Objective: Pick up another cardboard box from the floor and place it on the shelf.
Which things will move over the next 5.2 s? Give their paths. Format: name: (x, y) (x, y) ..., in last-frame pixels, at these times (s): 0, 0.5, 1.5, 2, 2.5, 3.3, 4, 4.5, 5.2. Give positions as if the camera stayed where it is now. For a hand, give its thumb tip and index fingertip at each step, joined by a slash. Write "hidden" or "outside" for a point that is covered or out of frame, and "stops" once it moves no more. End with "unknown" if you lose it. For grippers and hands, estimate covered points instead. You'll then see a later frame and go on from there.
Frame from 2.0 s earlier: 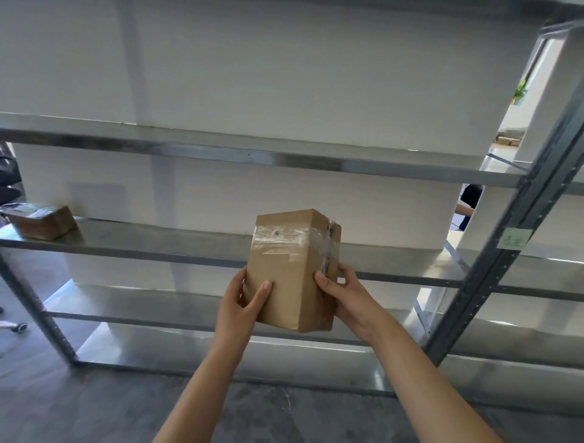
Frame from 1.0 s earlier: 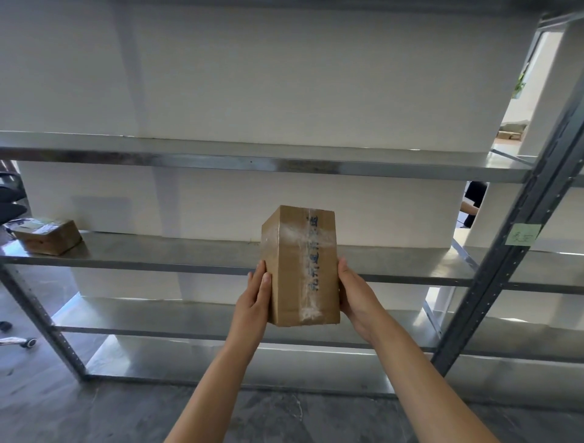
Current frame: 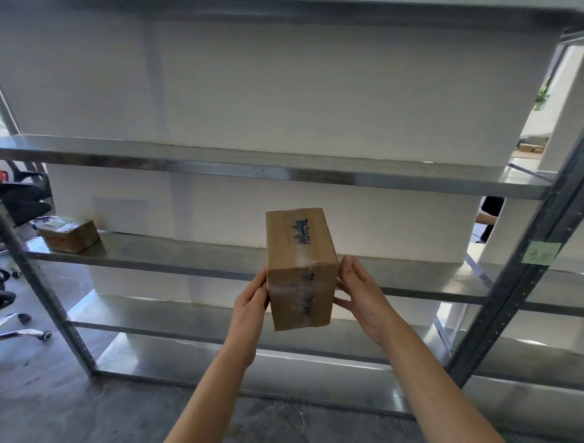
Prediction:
taped cardboard box with green note and shipping label: (301, 268) (302, 266) (304, 284) (305, 280) (305, 272) (300, 274) (304, 290) (309, 287) (290, 287)
left hand: (266, 284)/(277, 271) (262, 268)/(278, 264) (268, 278)/(277, 263) (268, 278)/(276, 271) (265, 283)/(274, 268) (268, 296)/(266, 286) (277, 311)/(268, 277) (277, 313)/(274, 276) (263, 303)/(260, 279)
right hand: (342, 258)/(325, 267) (330, 274)/(323, 271) (332, 288)/(331, 285) (333, 277)/(326, 260) (333, 277)/(325, 258) (334, 272)/(323, 259) (335, 280)/(326, 274) (335, 290)/(335, 259) (323, 275)/(322, 263)

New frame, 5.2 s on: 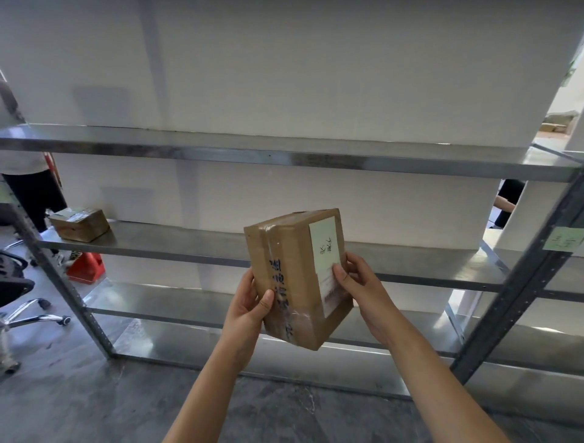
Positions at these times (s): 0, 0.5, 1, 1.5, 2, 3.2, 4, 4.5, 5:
taped cardboard box with green note and shipping label: (300, 277) (301, 277) (310, 280) (309, 273) (306, 269) (292, 260) (302, 251) (249, 253) (203, 291)
left hand: (272, 293)/(268, 269) (255, 288)/(252, 271) (268, 307)/(278, 274) (270, 306)/(269, 278) (240, 264)/(250, 260) (238, 252)/(241, 240) (252, 260)/(251, 240) (199, 268)/(202, 247) (142, 319)/(140, 288)
right hand: (335, 265)/(333, 252) (341, 274)/(333, 265) (344, 296)/(353, 247) (352, 285)/(356, 253) (363, 269)/(354, 250) (342, 280)/(331, 260) (354, 244)/(333, 228) (294, 242)/(280, 225) (250, 273)/(231, 259)

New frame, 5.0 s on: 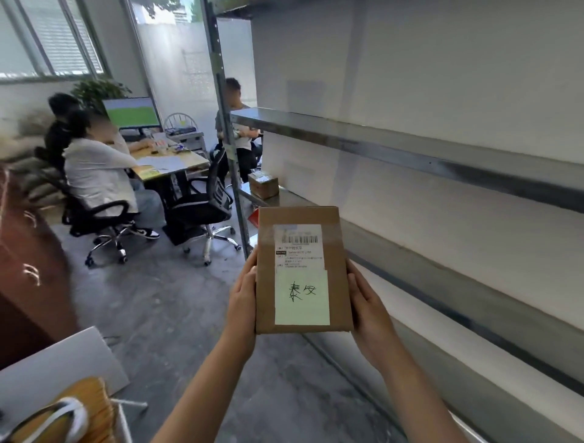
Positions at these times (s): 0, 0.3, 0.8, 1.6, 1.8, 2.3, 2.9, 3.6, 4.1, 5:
taped cardboard box with green note and shipping label: (303, 269) (251, 251) (160, 215) (151, 192) (159, 176) (167, 164) (167, 150) (190, 128) (198, 113) (236, 94)
left hand: (256, 268)/(264, 246) (208, 256)/(217, 235) (123, 218)/(132, 203) (123, 192)/(129, 183) (132, 176)/(137, 166) (146, 165)/(151, 159) (153, 150)/(159, 144) (183, 127)/(190, 123) (190, 113)/(198, 110) (228, 87)/(230, 92)
right hand: (345, 273)/(337, 253) (288, 248)/(282, 231) (186, 208)/(188, 197) (170, 186)/(173, 182) (179, 173)/(181, 170) (185, 160)/(185, 157) (176, 146)/(181, 143) (194, 124)/(200, 121) (201, 108)/(206, 104) (246, 86)/(252, 88)

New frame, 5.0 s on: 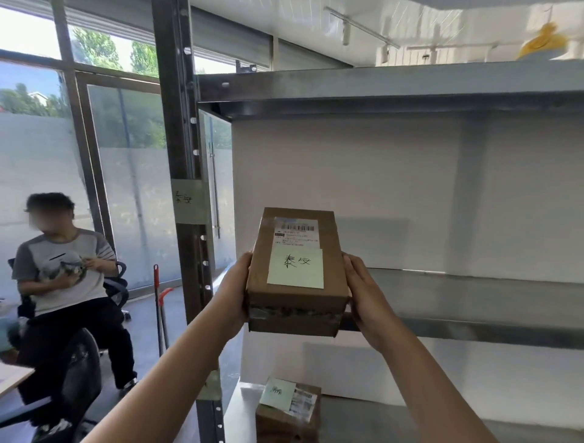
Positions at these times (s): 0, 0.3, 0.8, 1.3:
left hand: (257, 255)/(273, 267) (255, 239)/(277, 251) (258, 244)/(273, 252) (238, 251)/(262, 261)
right hand: (345, 254)/(331, 251) (335, 246)/(322, 246) (326, 246)/(321, 246) (329, 255)/(329, 257)

